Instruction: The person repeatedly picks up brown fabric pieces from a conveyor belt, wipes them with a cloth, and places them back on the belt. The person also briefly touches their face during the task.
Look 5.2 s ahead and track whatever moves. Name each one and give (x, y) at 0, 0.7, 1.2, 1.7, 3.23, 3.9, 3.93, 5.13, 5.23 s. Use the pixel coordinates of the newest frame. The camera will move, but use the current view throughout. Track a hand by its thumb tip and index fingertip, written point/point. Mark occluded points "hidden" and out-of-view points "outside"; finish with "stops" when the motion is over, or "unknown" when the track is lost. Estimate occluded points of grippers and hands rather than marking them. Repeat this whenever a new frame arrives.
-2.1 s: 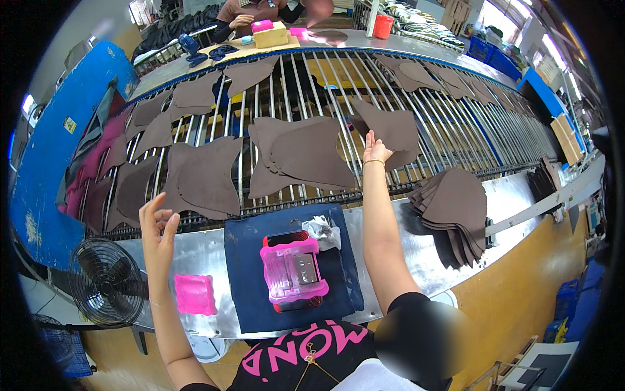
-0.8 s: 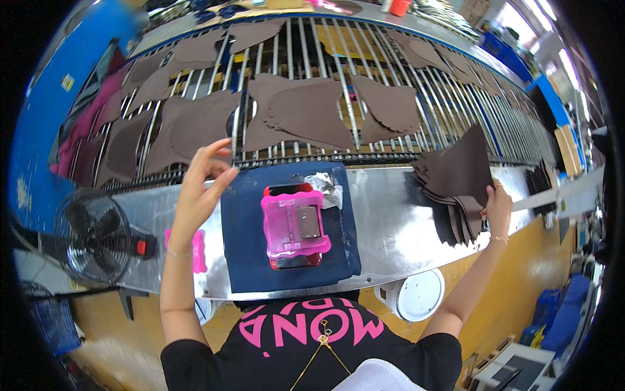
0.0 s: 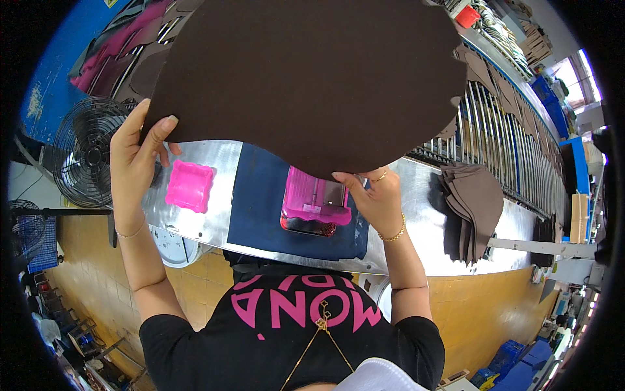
brown scalloped fabric piece: (308, 78) (418, 219) (446, 105) (414, 110) stops
brown scalloped fabric piece: (480, 198) (480, 198) (480, 198) (480, 198) (286, 86) (403, 200) (407, 203) outside outside
left hand: (171, 119)/(172, 102) (328, 187)/(336, 180) (334, 142)/(341, 123) (279, 129)/(285, 108) (174, 134)/(176, 125) (291, 171)/(289, 168) (301, 175)/(299, 169) (224, 132)/(224, 118) (225, 135)/(225, 120)
right hand: (337, 177)/(343, 168) (439, 235)/(439, 230) (481, 145)/(481, 137) (469, 145)/(472, 142) (337, 170)/(347, 155) (406, 227)/(409, 221) (413, 232)/(415, 226) (300, 5)/(304, 1) (287, 9)/(289, 6)

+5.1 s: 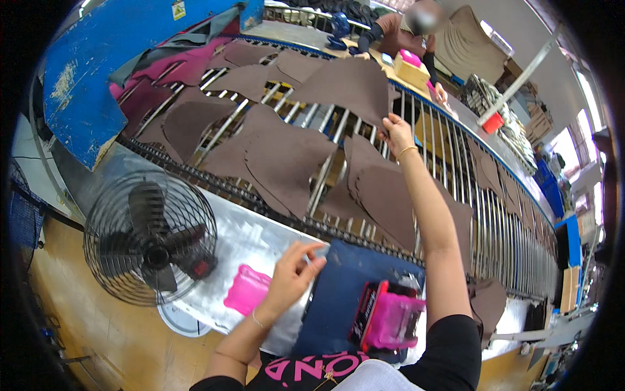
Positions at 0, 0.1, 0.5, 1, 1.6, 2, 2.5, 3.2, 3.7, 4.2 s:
brown scalloped fabric piece: (350, 88) (331, 89) (327, 105) (331, 113) stops
brown scalloped fabric piece: (490, 301) (490, 301) (490, 301) (490, 301) (486, 303) (487, 302) (523, 268) (409, 242) (451, 341) (496, 296)
left hand: (322, 262)/(322, 246) (322, 265)/(322, 249) (321, 264)/(321, 247) (320, 261)/(321, 246) (310, 245)/(310, 229) (318, 252)/(318, 235) (398, 274)/(402, 249) (307, 283)/(304, 280) (398, 314)/(404, 310) (510, 275)/(501, 268)
right hand: (382, 119)/(384, 113) (363, 115)/(364, 109) (351, 116)/(352, 116) (417, 177)/(414, 172) (482, 331)/(483, 337) (485, 335)/(488, 338) (527, 315)/(527, 307) (414, 316)/(420, 313) (454, 342)/(456, 337) (508, 328)/(507, 323)

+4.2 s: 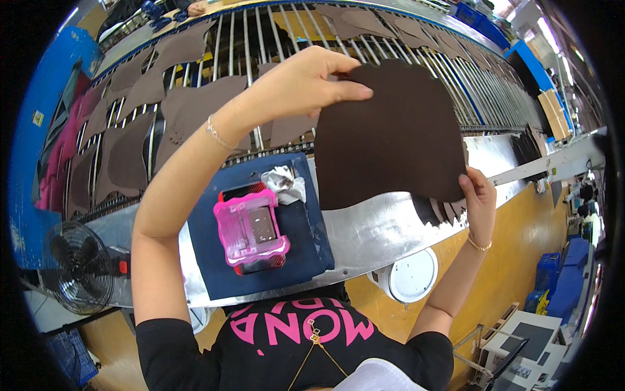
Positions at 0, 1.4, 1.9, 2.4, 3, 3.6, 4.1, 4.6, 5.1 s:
brown scalloped fabric piece: (391, 137) hidden hidden (305, 99) stops
brown scalloped fabric piece: hidden (335, 76) (190, 144) (287, 221) (405, 103) (377, 82) (357, 94) stops
brown scalloped fabric piece: hidden hidden (436, 155) (436, 155) (436, 155) (436, 155) (437, 155) (424, 89) (200, 136)
left hand: (363, 95)/(344, 95) (240, 119)/(243, 96) (108, 227)/(99, 204) (215, 219)/(217, 211) (260, 159)/(266, 140) (194, 181)/(196, 168) (212, 177)/(215, 165) (218, 174)/(216, 151) (109, 218)/(109, 207)
right hand: (465, 173)/(462, 167) (425, 153)/(429, 142) (258, 219)/(256, 210) (353, 217)/(349, 213) (427, 169)/(433, 154) (400, 95)/(406, 101) (458, 184)/(469, 187) (482, 150)/(483, 140) (269, 207)/(270, 189)

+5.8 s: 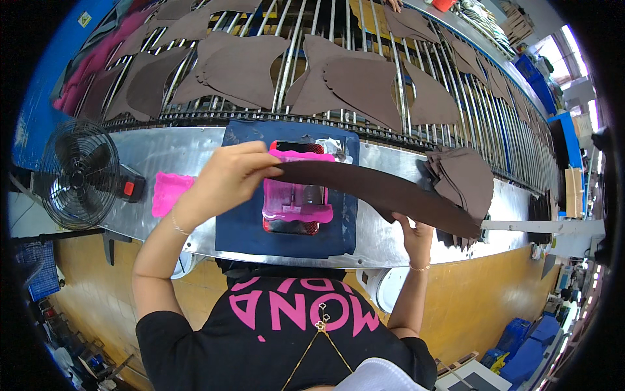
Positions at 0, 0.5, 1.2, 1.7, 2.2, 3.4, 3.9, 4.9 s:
brown scalloped fabric piece: (386, 193) (473, 190) (454, 83) (418, 87) stops
brown scalloped fabric piece: (469, 178) (469, 178) (469, 178) (469, 178) (469, 182) (255, 82) (369, 182) outside
left hand: (271, 172)/(274, 166) (436, 122)/(435, 122) (346, 36)/(370, 2) (226, 93)/(224, 52) (254, 100)/(249, 59) (139, 150)/(140, 144) (251, 171)/(248, 165) (179, 124)/(172, 111)
right hand: (398, 215)/(399, 208) (492, 232)/(491, 231) (446, 109)/(453, 106) (459, 108)/(449, 110) (473, 217)/(479, 226) (308, 172)/(319, 161) (383, 209)/(387, 202) (314, 17)/(318, 14)

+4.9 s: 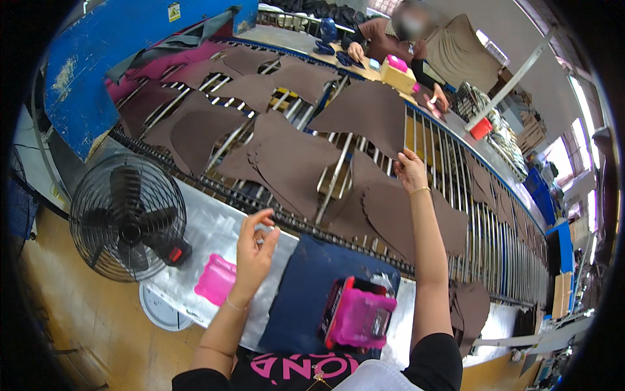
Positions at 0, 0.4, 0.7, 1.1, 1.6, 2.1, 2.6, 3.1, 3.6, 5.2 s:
brown scalloped fabric piece: (347, 217) (347, 217) (347, 217) (347, 217) (347, 217) (347, 217) (347, 217) (338, 215) (342, 215) (416, 260)
brown scalloped fabric piece: (393, 217) (393, 217) (393, 217) (393, 217) (393, 217) (393, 217) (383, 201) (379, 209) (380, 209) (393, 216)
brown scalloped fabric piece: (366, 112) (341, 107) (335, 115) (340, 121) (345, 125) stops
left hand: (278, 232)/(271, 213) (272, 238)/(266, 220) (278, 242)/(271, 223) (284, 245)/(279, 226) (288, 246)/(283, 227) (299, 250)/(297, 239) (333, 222)/(327, 217) (338, 185)/(338, 188) (340, 184)/(340, 186) (323, 267)/(318, 261)
right hand: (399, 153)/(400, 148) (367, 128)/(370, 124) (373, 133)/(372, 128) (380, 148)/(379, 138) (375, 150)/(382, 140) (381, 182)/(381, 178) (382, 237)/(384, 234) (396, 252)/(397, 249) (400, 262)/(401, 259) (469, 331)/(473, 339)

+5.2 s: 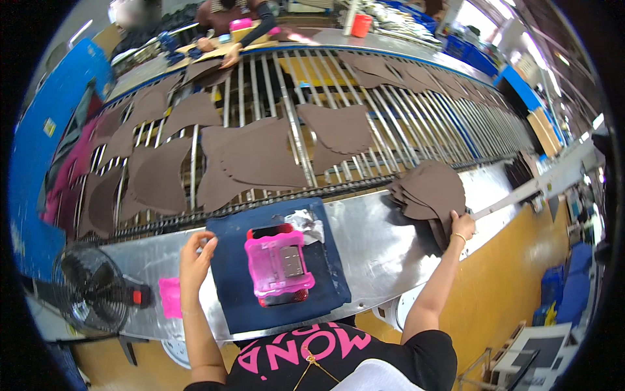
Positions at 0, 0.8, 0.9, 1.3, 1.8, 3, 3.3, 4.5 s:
brown scalloped fabric piece: (436, 189) (449, 188) (449, 159) (282, 130) (213, 184) (370, 145) (340, 141) (336, 152)
left hand: (218, 238)/(215, 236) (217, 233)/(216, 229) (222, 225)/(222, 220) (208, 208)/(210, 203) (132, 258)/(133, 250) (268, 229)/(264, 209) (213, 246)/(207, 230) (209, 244)/(208, 233)
right hand: (454, 214)/(465, 218) (464, 207)/(472, 197) (465, 195)/(473, 184) (342, 188)/(350, 152) (276, 245)/(282, 232) (419, 169)/(418, 161) (376, 151)/(378, 144) (459, 221)/(469, 216)

